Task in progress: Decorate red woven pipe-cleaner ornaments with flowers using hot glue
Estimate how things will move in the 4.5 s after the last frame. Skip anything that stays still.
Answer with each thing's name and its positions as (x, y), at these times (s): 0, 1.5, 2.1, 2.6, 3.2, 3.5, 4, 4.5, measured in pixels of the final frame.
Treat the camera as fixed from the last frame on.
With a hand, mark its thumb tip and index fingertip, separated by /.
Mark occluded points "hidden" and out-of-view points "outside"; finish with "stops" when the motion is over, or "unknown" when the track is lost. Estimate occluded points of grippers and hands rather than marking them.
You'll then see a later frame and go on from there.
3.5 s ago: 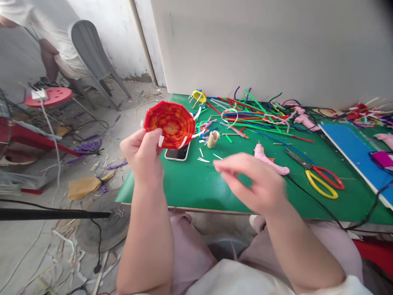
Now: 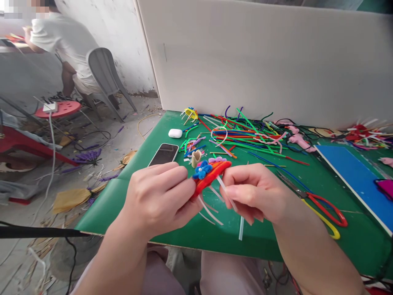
short white pipe-cleaner piece: (226, 192) (214, 172) (213, 173) hidden hidden hidden (217, 179) (219, 181)
left hand: (196, 186)/(179, 205) (192, 180)/(176, 197) (194, 181)/(179, 197) (195, 184)/(179, 198) (195, 188)/(180, 201) (197, 189)/(183, 203) stops
right hand: (223, 192)/(235, 208) (213, 172)/(214, 177) (212, 174)/(216, 181) (212, 172)/(218, 181) (213, 177)/(218, 186) (214, 179)/(218, 186) (216, 179)/(219, 187) (218, 179)/(220, 188)

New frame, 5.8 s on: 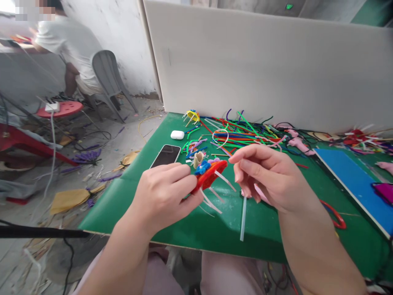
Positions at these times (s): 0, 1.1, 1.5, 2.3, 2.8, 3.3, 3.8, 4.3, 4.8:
red woven ornament with flowers: (209, 175) (206, 172) (203, 168) (212, 174) (212, 175) (213, 185) (215, 203) (215, 203) (214, 207)
short white pipe-cleaner piece: (225, 180) (220, 174) (218, 171) (225, 175) (227, 183) (229, 190) (224, 183) (225, 176) (228, 181)
left hand: (198, 183)/(185, 198) (193, 180)/(179, 196) (188, 176)/(175, 194) (200, 185)/(186, 202) (202, 184)/(189, 202) (198, 188)/(185, 206) (207, 192)/(194, 204) (205, 195)/(197, 205) (200, 203)/(195, 212)
right hand: (240, 161)/(232, 161) (236, 169)/(235, 169) (236, 177)/(240, 168) (228, 177)/(224, 176) (223, 175)/(224, 180) (239, 167)/(234, 169) (226, 182)/(219, 179) (225, 177)/(218, 180) (226, 183)/(220, 184)

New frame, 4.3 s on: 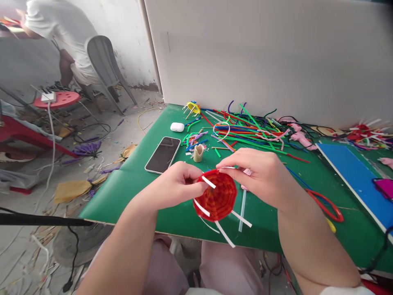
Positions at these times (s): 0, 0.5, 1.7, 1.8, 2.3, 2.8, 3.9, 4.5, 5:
red woven ornament with flowers: (215, 195) (215, 199) (213, 203) (213, 203) (210, 203) (209, 203) (211, 206) (210, 208) (212, 211)
short white pipe-cleaner piece: (226, 168) (230, 174) (231, 185) (231, 185) (226, 182) (224, 188) (223, 189) (227, 191) (228, 193)
left hand: (205, 187)/(197, 197) (200, 195)/(195, 204) (198, 199)/(186, 218) (197, 200)/(185, 216) (193, 199)/(182, 215) (195, 198)/(180, 210) (194, 201)/(183, 212) (193, 203)/(183, 214) (194, 203)/(182, 217)
right hand: (226, 169)/(219, 172) (227, 175)/(221, 176) (228, 177)/(220, 179) (228, 177)/(220, 179) (225, 178)/(214, 178) (224, 181)/(218, 182) (224, 179)/(219, 181) (222, 183)/(217, 180) (224, 186)/(220, 180)

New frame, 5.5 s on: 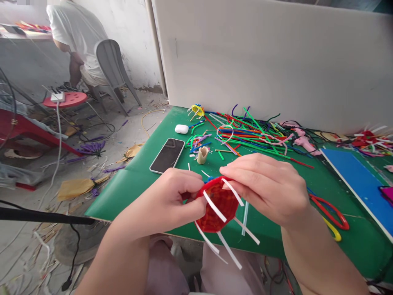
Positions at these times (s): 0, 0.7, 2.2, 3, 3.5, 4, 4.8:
red woven ornament with flowers: (217, 205) (218, 207) (217, 205) (217, 204) (218, 203) (210, 156) (219, 148)
short white pipe-cleaner piece: (233, 191) (236, 195) (232, 190) (234, 192) (233, 189) (233, 148) hidden
left hand: (200, 200)/(192, 214) (201, 200)/(189, 211) (203, 199)/(187, 212) (200, 199)/(188, 212) (204, 197)/(192, 213) (199, 157)/(192, 174) (196, 164)/(192, 163)
right hand: (230, 183)/(222, 177) (230, 187)/(223, 182) (228, 183)/(226, 182) (228, 183)/(226, 184) (230, 179)/(228, 177) (239, 150)/(236, 151) (242, 151)/(245, 155)

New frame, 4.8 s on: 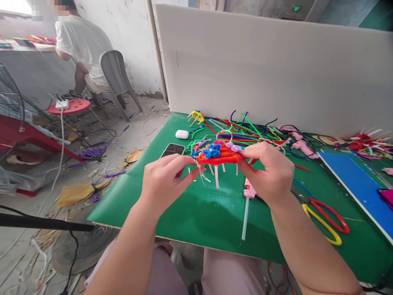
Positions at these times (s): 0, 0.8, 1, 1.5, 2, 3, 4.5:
red woven ornament with flowers: (218, 153) (221, 152) (221, 152) (227, 152) (221, 159) (197, 152) (210, 156)
pink hot glue gun: (251, 189) (251, 189) (251, 189) (251, 189) (251, 189) (255, 185) (251, 210)
left hand: (197, 169)/(192, 167) (215, 176)/(213, 180) (216, 175)/(215, 182) (194, 166)/(201, 172) (192, 158)/(191, 150) (184, 158)/(181, 159) (201, 161)/(196, 165)
right hand: (239, 156)/(241, 159) (239, 157)/(243, 160) (240, 157)/(244, 161) (244, 157)/(250, 159) (236, 163)/(242, 165) (253, 186)/(252, 179) (255, 225)/(256, 211)

